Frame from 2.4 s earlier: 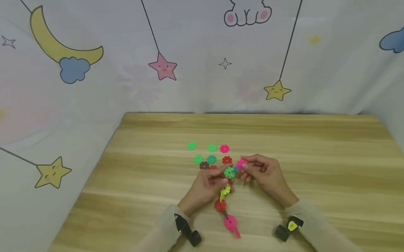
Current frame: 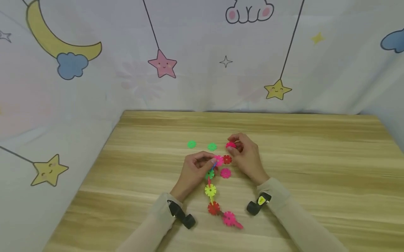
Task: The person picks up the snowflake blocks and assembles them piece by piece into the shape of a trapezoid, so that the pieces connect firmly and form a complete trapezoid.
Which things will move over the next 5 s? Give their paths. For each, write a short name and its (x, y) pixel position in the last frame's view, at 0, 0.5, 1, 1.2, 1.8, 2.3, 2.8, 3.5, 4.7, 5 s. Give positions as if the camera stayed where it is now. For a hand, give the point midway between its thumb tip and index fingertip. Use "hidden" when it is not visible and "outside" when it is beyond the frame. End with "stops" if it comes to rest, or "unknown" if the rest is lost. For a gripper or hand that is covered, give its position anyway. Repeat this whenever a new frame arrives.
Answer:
multicolored snowflake block chain: (210, 190) (210, 191) (211, 191) (211, 192) (207, 195) (208, 194) (206, 195) (206, 196) (204, 202) (203, 202)
pink snowflake block: (218, 161) (219, 161) (219, 162) (221, 163) (220, 168) (217, 165) (218, 167) (218, 168) (212, 175) (211, 174)
pink snowflake block: (231, 146) (229, 156) (227, 157) (227, 158) (223, 162) (222, 158) (224, 160) (223, 163) (217, 168) (215, 167)
red snowflake block: (227, 160) (227, 160) (227, 160) (227, 160) (227, 160) (227, 160) (230, 157) (230, 158) (222, 162) (219, 160)
right hand: (224, 143) (224, 156) (225, 157) (224, 157) (220, 161) (224, 151) (225, 151) (224, 152) (223, 154) (224, 160)

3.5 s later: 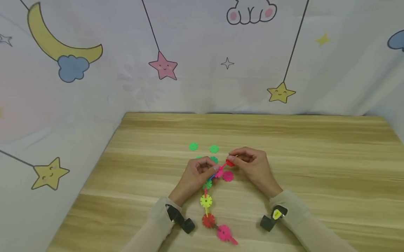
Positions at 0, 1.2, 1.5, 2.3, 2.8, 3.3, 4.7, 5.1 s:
multicolored snowflake block chain: (206, 201) (204, 207) (204, 207) (199, 207) (207, 204) (209, 205) (203, 205) (199, 199)
pink snowflake block: (219, 172) (213, 179) (211, 179) (206, 179) (204, 174) (206, 177) (196, 176) (189, 173)
pink snowflake block: (223, 167) (217, 172) (216, 171) (209, 167) (206, 165) (207, 167) (196, 167) (188, 164)
red snowflake block: (230, 162) (222, 167) (219, 165) (214, 167) (206, 159) (208, 161) (197, 161) (187, 158)
pink snowflake block: (228, 176) (228, 176) (228, 176) (227, 175) (229, 170) (215, 169) (202, 166) (193, 162)
left hand: (215, 168) (215, 164) (213, 163) (213, 160) (203, 156) (204, 158) (193, 158) (182, 155)
right hand: (225, 156) (224, 158) (225, 163) (222, 173) (225, 170) (213, 170) stops

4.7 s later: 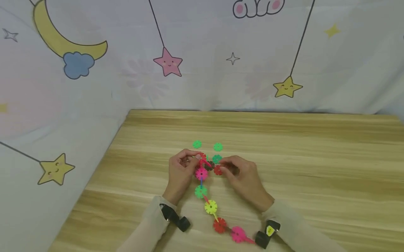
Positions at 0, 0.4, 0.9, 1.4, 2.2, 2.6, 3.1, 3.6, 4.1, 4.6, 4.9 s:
multicolored snowflake block chain: (208, 202) (204, 197) (203, 191) (216, 184) (229, 194) (228, 194) (228, 195) (234, 195) (229, 195) (215, 196) (199, 202)
pink snowflake block: (201, 174) (194, 171) (192, 168) (199, 166) (214, 175) (214, 175) (215, 177) (220, 179) (216, 180) (203, 183) (189, 187)
pink snowflake block: (201, 165) (192, 162) hidden hidden (210, 168) (211, 169) (212, 170) hidden hidden hidden hidden
red snowflake block: (202, 157) (192, 155) (189, 153) (192, 155) (207, 163) (208, 163) (209, 164) (212, 166) (206, 166) (191, 170) (181, 171)
pink snowflake block: (207, 163) (198, 159) (195, 156) (198, 155) (214, 163) (215, 164) (216, 165) (219, 167) (214, 168) (199, 170) (187, 172)
red snowflake block: (218, 170) (221, 169) (230, 167) (238, 152) (225, 165) (223, 166) (222, 167) (226, 169) (220, 169) (207, 170) (195, 174)
left hand: (198, 155) (187, 153) (184, 150) (186, 152) (200, 159) (200, 160) (203, 160) (207, 165) (205, 165) (200, 169) (189, 167)
right hand: (216, 166) (218, 165) (225, 163) (233, 152) (220, 162) (220, 163) (219, 163) (222, 165) (217, 165) (213, 158) (212, 158)

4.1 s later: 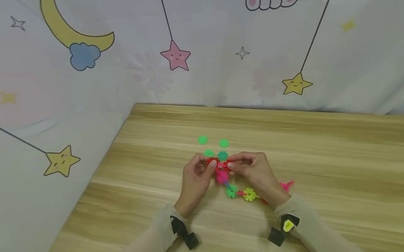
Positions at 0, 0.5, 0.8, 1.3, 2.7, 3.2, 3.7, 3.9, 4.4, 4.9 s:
multicolored snowflake block chain: (235, 193) (221, 193) (205, 198) (207, 198) (214, 197) (227, 195) (223, 199) (223, 198) (223, 200) (224, 202)
pink snowflake block: (222, 177) (209, 180) (195, 183) (198, 184) hidden (212, 189) (206, 197) stops
red snowflake block: (213, 162) (197, 167) (186, 167) (187, 168) (195, 172) (193, 183) (191, 195) stops
pink snowflake block: (220, 165) (205, 166) (193, 168) (195, 169) (199, 169) hidden hidden hidden hidden hidden
red snowflake block: (227, 166) (214, 167) (202, 170) (203, 170) (207, 169) (210, 176) (204, 184) stops
teal snowflake block: (223, 155) (223, 155) (223, 156) (226, 159) (216, 168) (217, 170) (211, 178) stops
green snowflake block: (224, 143) (224, 143) (224, 143) (224, 143) (224, 143) (224, 143) (224, 141) (225, 143) (225, 161) (220, 171)
left hand: (212, 162) (206, 165) (195, 163) (197, 162) (204, 163) (206, 167) (202, 176) stops
right hand: (223, 162) (220, 155) (219, 155) (219, 157) (213, 166) (214, 165) (218, 142) (218, 143) (219, 160) (216, 169)

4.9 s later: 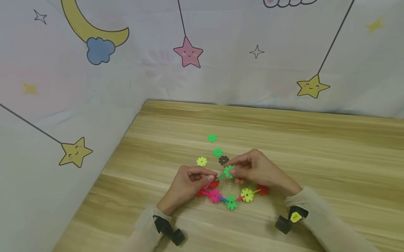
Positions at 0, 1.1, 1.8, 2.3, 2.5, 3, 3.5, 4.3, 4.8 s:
pink snowflake block: (206, 193) (208, 192) (203, 189) (204, 189) (203, 190) (204, 189) (205, 190) (202, 201) (202, 201)
red snowflake block: (201, 193) hidden hidden hidden hidden hidden hidden (195, 204) (195, 203)
red snowflake block: (213, 184) (215, 183) (210, 180) (211, 181) (210, 181) (211, 181) (212, 183) (207, 191) (207, 191)
teal snowflake block: (220, 178) (221, 178) (217, 175) (217, 175) (217, 175) (218, 175) (218, 176) (212, 184) (212, 184)
green snowflake block: (229, 172) (228, 174) (223, 170) (224, 170) (224, 170) (224, 171) (225, 172) (220, 177) (218, 176)
green snowflake block: (212, 138) (212, 138) (211, 138) (221, 134) (230, 138) (232, 166) (233, 168) (224, 172) (228, 166)
right hand: (224, 169) (222, 166) (207, 137) (216, 134) (225, 138) (227, 161) (229, 164) (220, 170) (225, 152)

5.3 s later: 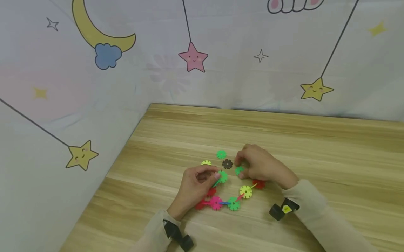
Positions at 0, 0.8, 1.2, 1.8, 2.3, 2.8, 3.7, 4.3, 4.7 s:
multicolored snowflake block chain: (234, 204) (232, 205) (232, 206) (233, 204) (232, 205) (233, 207) (233, 207) (231, 208) (229, 211)
green snowflake block: (222, 177) (222, 178) (221, 181) (222, 180) (222, 181) (221, 180) (222, 181) (221, 182) (220, 185)
green snowflake block: (239, 171) (226, 171) (224, 176) (227, 172) (228, 174) (227, 173) (227, 174) (226, 176) (225, 179)
green snowflake block: (222, 154) (222, 154) (222, 154) (222, 154) (222, 155) (236, 153) (233, 168) (231, 171) (231, 173)
right hand: (233, 171) (224, 172) (222, 175) (222, 146) (216, 153) (231, 151) (228, 166) (225, 166) (216, 153)

